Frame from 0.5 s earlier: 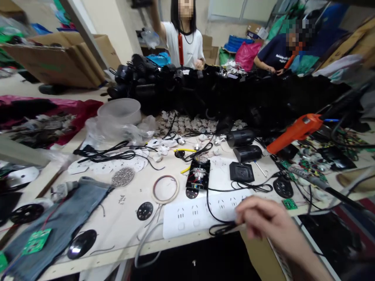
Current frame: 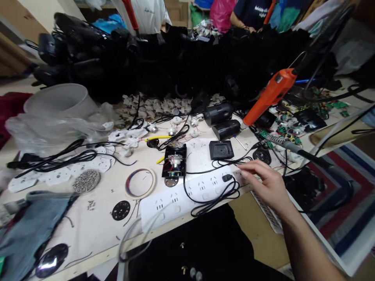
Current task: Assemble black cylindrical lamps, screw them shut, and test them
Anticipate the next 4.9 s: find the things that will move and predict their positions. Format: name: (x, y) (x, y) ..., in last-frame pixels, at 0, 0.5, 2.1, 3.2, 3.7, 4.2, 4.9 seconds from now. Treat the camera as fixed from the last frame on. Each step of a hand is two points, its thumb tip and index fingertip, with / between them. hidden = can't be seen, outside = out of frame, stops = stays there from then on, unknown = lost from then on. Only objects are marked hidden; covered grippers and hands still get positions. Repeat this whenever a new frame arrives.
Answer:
right hand: (244, 172)/(238, 169) (203, 191)/(192, 192) unknown

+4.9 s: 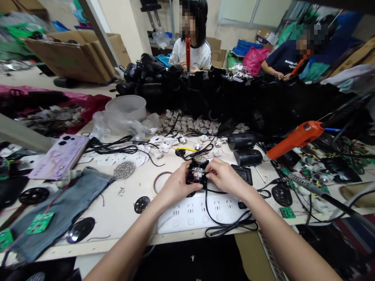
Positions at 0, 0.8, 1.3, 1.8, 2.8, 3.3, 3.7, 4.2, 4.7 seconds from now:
open black lamp body with wiring and cord: (197, 175) (198, 181) (200, 182) (199, 184) (198, 180) (199, 182) (202, 187) (198, 186) (195, 188)
left hand: (202, 183)/(193, 162) (190, 166)/(193, 165) (191, 167)/(195, 170) (194, 167)/(193, 170) (198, 165)/(189, 163) (198, 168)/(190, 165) (204, 172)/(196, 169) (198, 172)/(194, 169) (195, 175)/(195, 173)
right hand: (210, 174)/(206, 174) (210, 173)/(209, 175) (212, 172)/(207, 171) (211, 174)/(206, 176) (231, 181)/(221, 181) (263, 197)/(253, 192) (260, 202)/(252, 200) (262, 189)/(255, 187) (235, 159)/(252, 152)

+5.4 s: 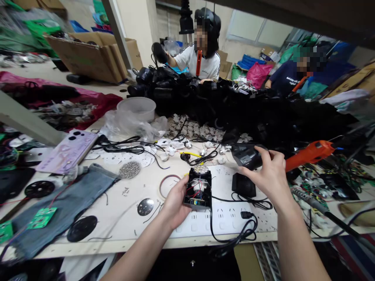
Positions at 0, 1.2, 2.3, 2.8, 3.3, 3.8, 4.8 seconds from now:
smartphone in lilac case: (68, 151) (68, 151) (68, 151) (68, 151) (68, 151) (68, 151) (71, 143)
black lamp half shell: (247, 156) (233, 165) (233, 167) (231, 168) (226, 170) (223, 171) (228, 169)
left hand: (190, 176)/(199, 175) (194, 176)/(202, 177) (194, 175)/(203, 180) (195, 176)/(203, 180) (190, 178)/(197, 179) (193, 175)/(195, 179) (79, 152)/(64, 138)
right hand: (240, 166)/(255, 148) (230, 178)/(238, 154) (230, 180)/(237, 156) (229, 178)/(233, 157) (225, 177)/(225, 158) (222, 181)/(224, 160) (169, 149)/(167, 147)

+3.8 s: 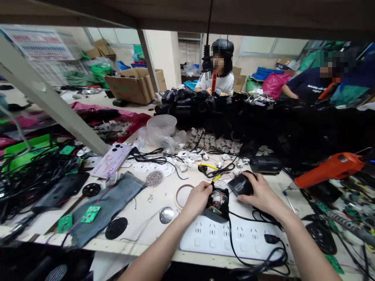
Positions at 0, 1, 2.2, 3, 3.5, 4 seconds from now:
smartphone in lilac case: (112, 161) (115, 154) (111, 153) (109, 162) stops
small white lamp component: hidden hidden hidden (234, 164) (226, 183) (221, 179)
left hand: (211, 186)/(213, 191) (119, 161)/(110, 150) (116, 160)/(107, 150) (186, 179)/(182, 176) (215, 185)/(213, 186) (216, 181)/(216, 181)
right hand: (241, 195)/(242, 173) (189, 160)/(187, 158) (190, 160)/(187, 156) (241, 163)/(234, 162) (224, 178)/(224, 184) (229, 179)/(225, 179)

